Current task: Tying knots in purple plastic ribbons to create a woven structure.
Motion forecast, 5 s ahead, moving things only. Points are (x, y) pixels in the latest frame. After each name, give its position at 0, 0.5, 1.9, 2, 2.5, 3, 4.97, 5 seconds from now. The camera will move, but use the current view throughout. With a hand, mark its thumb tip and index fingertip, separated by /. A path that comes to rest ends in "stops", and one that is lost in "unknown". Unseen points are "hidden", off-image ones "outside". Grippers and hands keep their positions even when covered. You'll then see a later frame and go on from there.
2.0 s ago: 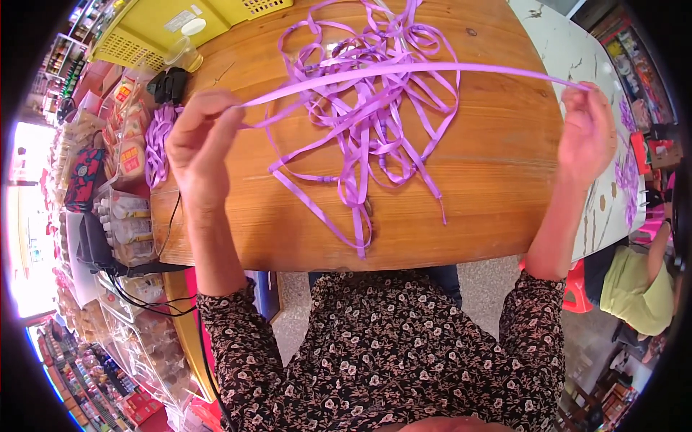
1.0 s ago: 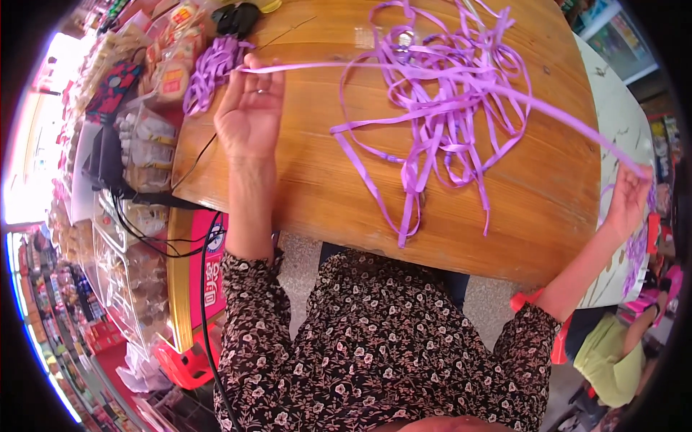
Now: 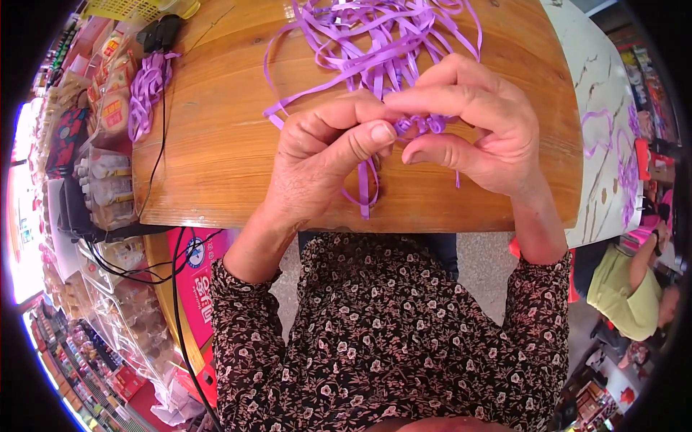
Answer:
purple ribbon with clasp: (416, 126) (426, 122) (407, 101) (407, 101) (408, 101) (409, 100) (408, 113) (408, 113)
left hand: (386, 125)/(397, 123) (403, 127)/(412, 121) (385, 108)/(388, 95) (387, 108)/(388, 94) (384, 105)/(389, 94) (389, 107)/(393, 96) (393, 129)/(389, 117) (393, 128)/(389, 116)
right hand: (413, 155)/(401, 94) (423, 135)/(422, 109) (428, 103)/(411, 70) (424, 112)/(407, 72) (431, 122)/(428, 84) (430, 112)/(424, 87) (418, 118)/(414, 98) (418, 119)/(414, 98)

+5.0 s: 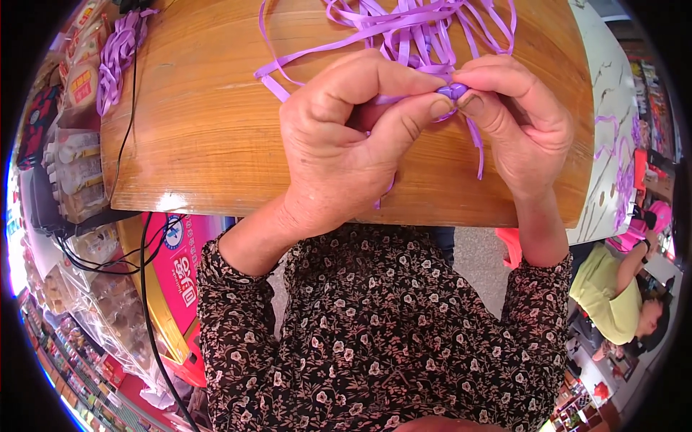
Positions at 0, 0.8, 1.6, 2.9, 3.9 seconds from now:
purple ribbon with clasp: (452, 92) (454, 106) (456, 118) (451, 111) (451, 105)
left hand: (429, 107)/(428, 91) (420, 113)/(427, 99) (442, 124)/(450, 115) (434, 120)/(447, 100) (442, 113)/(440, 110)
right hand: (461, 101)/(461, 75) (467, 108)/(470, 89) (469, 110)/(451, 129) (464, 115)/(470, 94) (469, 123)/(474, 75)

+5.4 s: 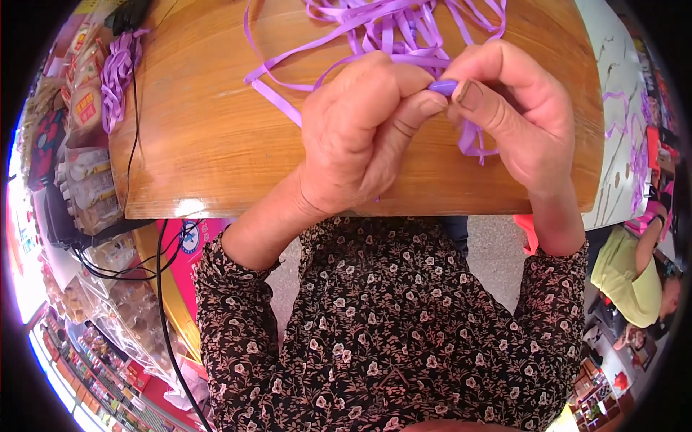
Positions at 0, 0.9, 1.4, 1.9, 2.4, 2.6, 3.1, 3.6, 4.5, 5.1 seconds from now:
purple ribbon with clasp: (443, 87) (606, 70) (619, 112) stops
purple ribbon with clasp: hidden hidden hidden (401, 10) outside outside outside (480, 14) (465, 32) (492, 44)
left hand: (438, 105)/(428, 92) (364, 65)/(363, 42) (375, 59)/(385, 45) (320, 37)/(319, 21) (357, 31)/outside (447, 12)/outside (387, 6)/outside outside (444, 36)/(452, 23) (479, 36)/(488, 12)

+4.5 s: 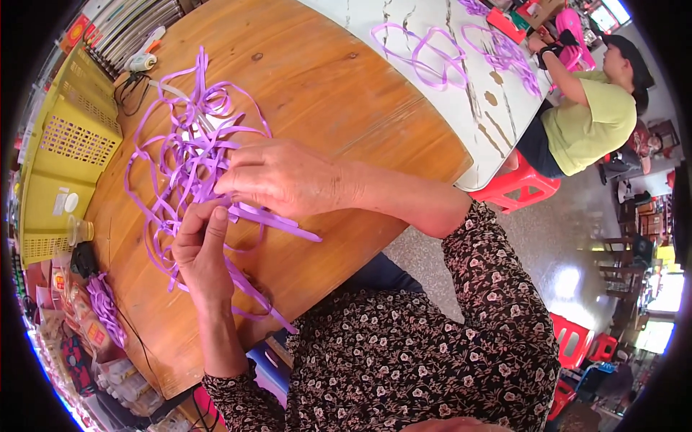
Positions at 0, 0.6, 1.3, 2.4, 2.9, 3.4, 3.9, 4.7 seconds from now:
purple ribbon with clasp: (222, 201) (235, 194) (248, 202) (244, 201) (230, 192) (230, 195) (233, 203) (239, 208)
left hand: (220, 211)/(220, 193) (223, 202)/(215, 182) (240, 201)/(247, 186) (231, 203)/(228, 198) (222, 206)/(220, 202) (240, 201)/(237, 197) (229, 203)/(235, 199) (242, 208)/(245, 206)
right hand: (236, 201)/(226, 192) (252, 182)/(238, 181) (258, 192)/(243, 192) (262, 194)/(251, 192) (253, 193)/(229, 185) (250, 192)/(225, 191) (250, 200)/(230, 192) (249, 195)/(230, 187)

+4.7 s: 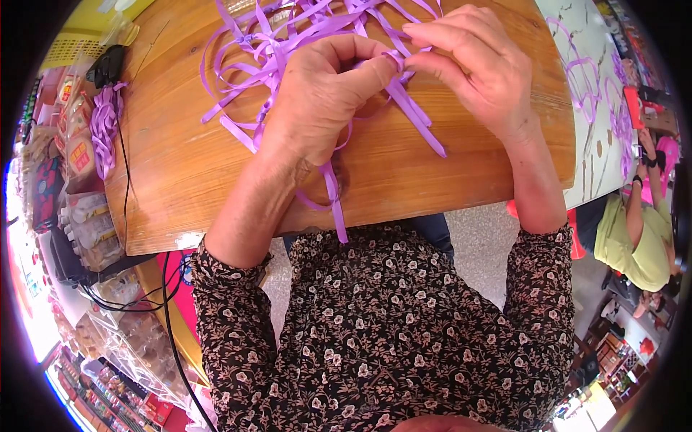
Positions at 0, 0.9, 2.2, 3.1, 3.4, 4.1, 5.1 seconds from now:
purple ribbon with clasp: (397, 62) (404, 49) (410, 53) (416, 48) (420, 50) (402, 53) (464, 14)
left hand: (400, 65)/(396, 67) (390, 49)/(402, 43) (396, 47)/(409, 51) (398, 46)/(422, 65) (396, 46)/(414, 68) (376, 36)/(388, 57) (412, 52)/(423, 69)
right hand: (423, 57)/(418, 32) (426, 43)/(408, 42) (430, 60)/(425, 48) (444, 50)/(435, 34) (433, 56)/(422, 19) (437, 53)/(432, 44) (533, 15)/outside

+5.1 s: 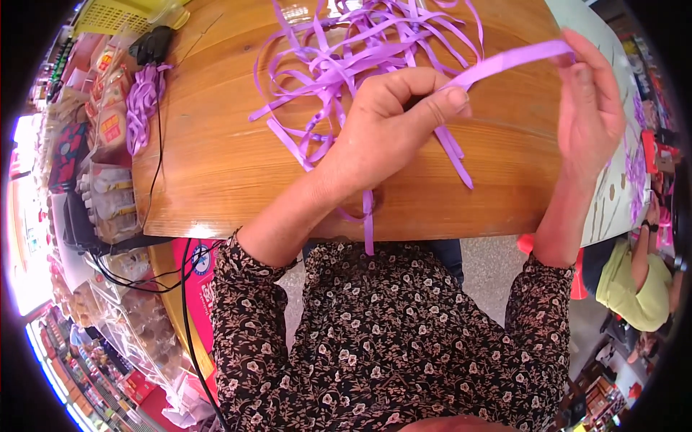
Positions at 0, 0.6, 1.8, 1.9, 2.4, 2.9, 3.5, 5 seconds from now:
purple ribbon with clasp: (503, 62) (362, 59) (481, 83) (462, 76) (450, 93) (465, 79) (451, 77) (446, 84)
left hand: (455, 92)/(461, 107) outside (473, 96)/(481, 71) (425, 77)/(430, 68) (448, 88)/(454, 68) (443, 80)/(446, 82) (434, 74)/(434, 71) (436, 81)/(438, 82)
right hand: (561, 66)/(563, 34) (468, 116)/(457, 92) (490, 96)/(489, 76) (493, 85)/(490, 70) (465, 103)/(457, 91) (495, 70)/(494, 58) (471, 98)/(463, 67) (470, 97)/(463, 78)

